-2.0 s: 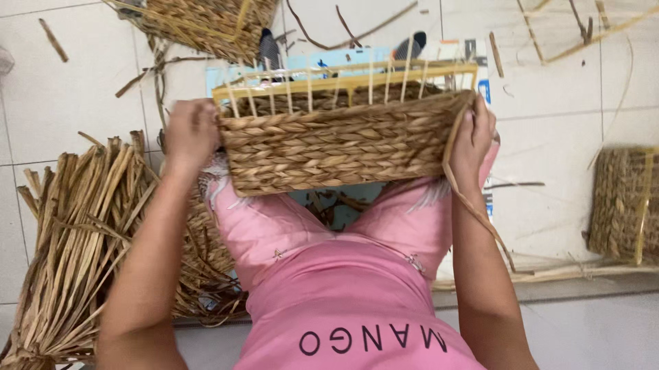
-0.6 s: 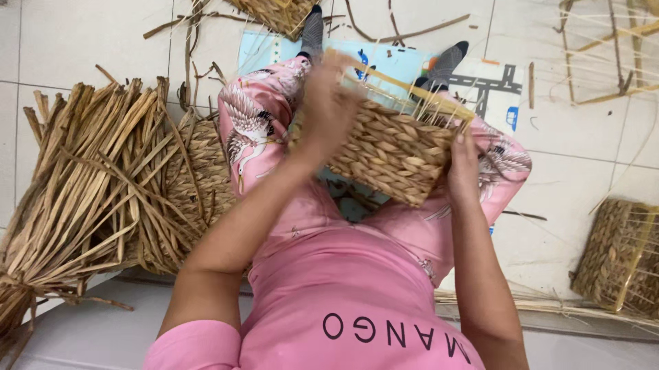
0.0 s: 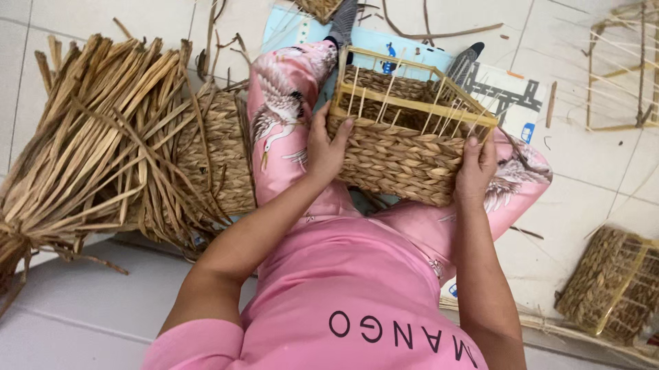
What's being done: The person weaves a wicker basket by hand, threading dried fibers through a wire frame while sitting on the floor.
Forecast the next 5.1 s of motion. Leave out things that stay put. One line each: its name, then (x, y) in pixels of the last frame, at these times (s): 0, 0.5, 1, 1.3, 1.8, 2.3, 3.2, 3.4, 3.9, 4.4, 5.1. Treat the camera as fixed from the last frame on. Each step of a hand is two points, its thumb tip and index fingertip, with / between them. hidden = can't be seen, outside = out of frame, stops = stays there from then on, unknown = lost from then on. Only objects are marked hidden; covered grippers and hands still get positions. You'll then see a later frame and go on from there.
partly woven basket with yellow wire frame: (410, 134) (408, 131) (388, 140) (355, 160) (357, 182) (358, 166) (422, 138) (422, 138) (432, 136) (440, 136) (437, 137)
long dried fiber strand: hidden hidden hidden hidden hidden (146, 200) (351, 149) (436, 172) (431, 151) (509, 249) (448, 209)
left hand: (349, 120)/(328, 101) (351, 130)/(329, 108) (347, 134)/(323, 107) (310, 157)/(292, 134) (167, 220)/(165, 218) (157, 223)/(159, 222) (265, 130)/(265, 124) (310, 125)/(304, 111) (388, 125)/(392, 123) (401, 127)/(402, 123) (387, 132)/(387, 126)
right hand: (472, 139)/(483, 121) (484, 143)/(497, 124) (472, 137)/(504, 113) (432, 134)/(451, 106) (334, 163)/(328, 137) (306, 181)/(298, 164) (529, 189)/(525, 188) (593, 193)/(593, 187) (433, 155)/(435, 141) (412, 132)/(419, 112) (412, 129)/(413, 117)

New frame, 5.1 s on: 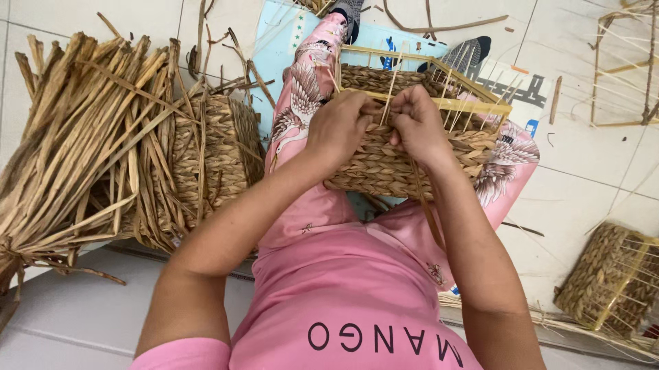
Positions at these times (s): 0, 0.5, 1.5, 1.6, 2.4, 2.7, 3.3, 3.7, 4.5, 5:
long dried fiber strand: (425, 200) (496, 162) (411, 200) (413, 205) (395, 243) (435, 192) (288, 150) (261, 148) (329, 163) (334, 156)
left hand: (366, 118)/(365, 112) (355, 129)/(347, 127) (327, 119)/(325, 114) (328, 119)/(325, 114) (367, 125)/(366, 112) (373, 156)/(376, 129) (360, 136)/(358, 118) (334, 109)/(336, 107) (355, 117)/(358, 106) (330, 114)/(330, 100)
right hand: (392, 116)/(393, 103) (396, 114)/(412, 107) (412, 146)/(401, 131) (412, 148)/(401, 134) (385, 129)/(382, 120) (363, 110)/(370, 112) (377, 101)/(373, 97) (356, 121)/(365, 104) (370, 118)/(371, 111) (358, 113)/(355, 106)

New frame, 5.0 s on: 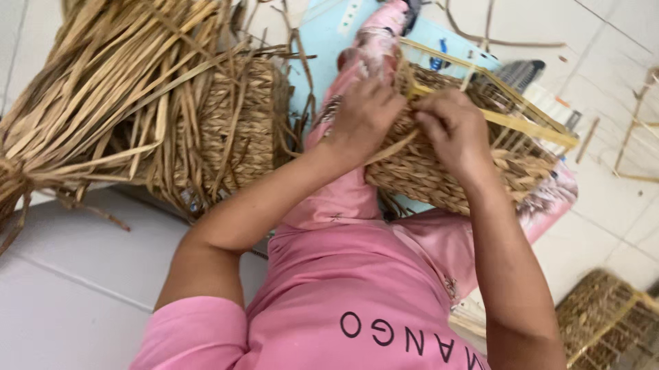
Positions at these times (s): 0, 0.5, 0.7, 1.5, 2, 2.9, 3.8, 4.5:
partly woven basket with yellow wire frame: (468, 139) (455, 131) (449, 128) (448, 132) (450, 131) (452, 125) (452, 134) (456, 131)
long dried fiber strand: (386, 152) (356, 163) (350, 162) (358, 158) stops
small bunch of dried fibers: hidden (168, 141) (168, 141) (168, 141) (168, 141) (190, 95) (189, 131) (213, 131)
left hand: (395, 110)/(402, 96) (224, 90)/(226, 88) (164, 131)/(160, 125) (185, 163)/(187, 147) (135, 95)/(107, 85) (218, 125)/(167, 101) (186, 163)/(169, 136) (200, 89)/(196, 66)
right hand: (421, 115)/(421, 107) (426, 101)/(428, 99) (424, 100)/(428, 100) (436, 104)/(440, 103) (434, 106)/(438, 106) (428, 105)/(434, 104) (432, 107)/(437, 106) (455, 119)/(463, 105)

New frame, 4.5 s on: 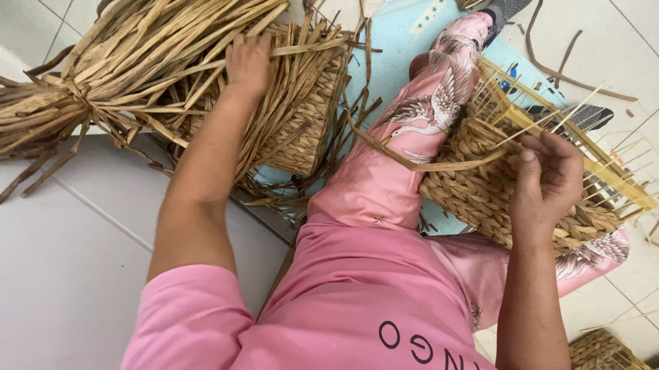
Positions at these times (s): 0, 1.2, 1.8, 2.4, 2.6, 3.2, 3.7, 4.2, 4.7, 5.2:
partly woven basket with yellow wire frame: (530, 166) (535, 169) (535, 169) (535, 169) (535, 169) (542, 176) (545, 180) (535, 183) (548, 184) (547, 181)
long dried fiber strand: (417, 166) (410, 162) (408, 162) (425, 166) (431, 168) (447, 172) (467, 167) (471, 142) (451, 73) (460, 66)
small bunch of dried fibers: (273, 108) (271, 92) (294, 88) stops
long dried fiber strand: hidden hidden (437, 101) (357, 119) (366, 120) (365, 125) (374, 122) (391, 123) (407, 125) (409, 153)
left hand: (264, 64)/(267, 40) (294, 85)/(297, 82) (297, 89)/(304, 90) (488, 156)/(504, 131) (509, 163)/(512, 148) (476, 149)/(473, 146) (477, 155)/(488, 145) (464, 120)/(460, 117) (438, 68)/(429, 58) (474, 141)/(474, 128)
right hand: (529, 154)/(542, 142) (425, 164)/(427, 158) (588, 123)/(589, 131) (493, 149)/(501, 141) (517, 152)/(531, 143) (487, 164)/(495, 162) (502, 138)/(505, 141) (501, 141)/(504, 143) (485, 132)/(492, 130) (498, 131)/(504, 130)

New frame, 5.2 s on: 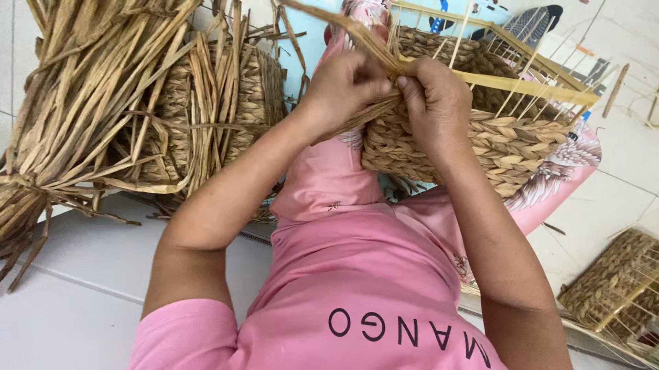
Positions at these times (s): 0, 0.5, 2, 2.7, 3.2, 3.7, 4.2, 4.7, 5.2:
partly woven basket with yellow wire frame: (474, 108) (475, 109) (468, 112) (472, 113) (469, 110) (469, 112) (469, 111) (491, 118) (472, 130)
long dried fiber strand: (340, 23) (391, 15) (543, 101) (332, 63) (290, 62) (283, 70) (342, 106) (393, 136) (392, 253)
long dried fiber strand: (335, 128) (230, 140) (335, 126) (335, 126) (330, 123) (354, 102) (348, 93) (339, 60) (368, 109)
left hand: (389, 93)/(386, 80) (403, 66)/(406, 59) (374, 73)/(369, 59) (296, 54)/(299, 46) (195, 39)/(225, 42) (355, 78)/(366, 66) (353, 104)/(350, 93) (378, 164)/(384, 153) outside
right hand: (402, 76)/(406, 73) (419, 83)/(424, 77) (449, 82)/(446, 81) (454, 81)/(462, 70) (397, 90)/(392, 67) (408, 96)/(396, 77) (383, 85)/(382, 63) (407, 98)/(418, 95) (501, 220)/(517, 218)

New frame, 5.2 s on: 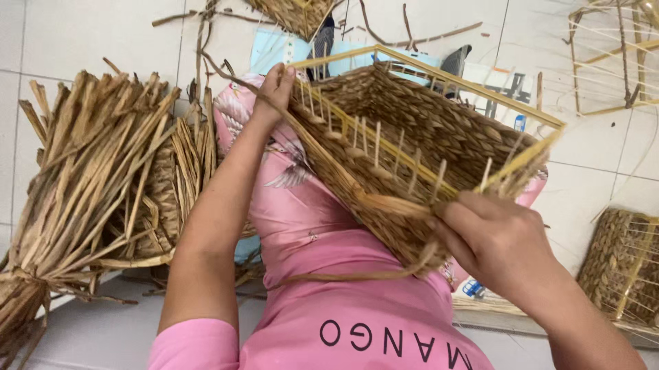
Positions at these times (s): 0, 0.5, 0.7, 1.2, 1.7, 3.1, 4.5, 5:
partly woven basket with yellow wire frame: (407, 154) (406, 125) (394, 122) (388, 123) (380, 119) (387, 124) stops
long dried fiber strand: (355, 275) (403, 250) (396, 241) (401, 232) (397, 232) (518, 144) (461, 165) hidden
long dried fiber strand: (319, 154) (319, 125) (320, 124) (351, 174) (335, 114) (326, 130) (334, 174) (321, 109)
left hand: (295, 57)/(289, 62) (285, 74)/(278, 67) (296, 83)/(282, 67) (437, 145)/(437, 148) (482, 170)/(484, 173) (438, 141)/(449, 132) (439, 179)/(444, 161) (423, 130)/(423, 124)
right hand: (433, 224)/(446, 220) (517, 183)/(520, 175) (499, 169)/(501, 158) (498, 161)/(502, 155) (484, 157)/(490, 152) (517, 141)/(559, 121) (479, 139)/(477, 134) (452, 153)/(462, 143)

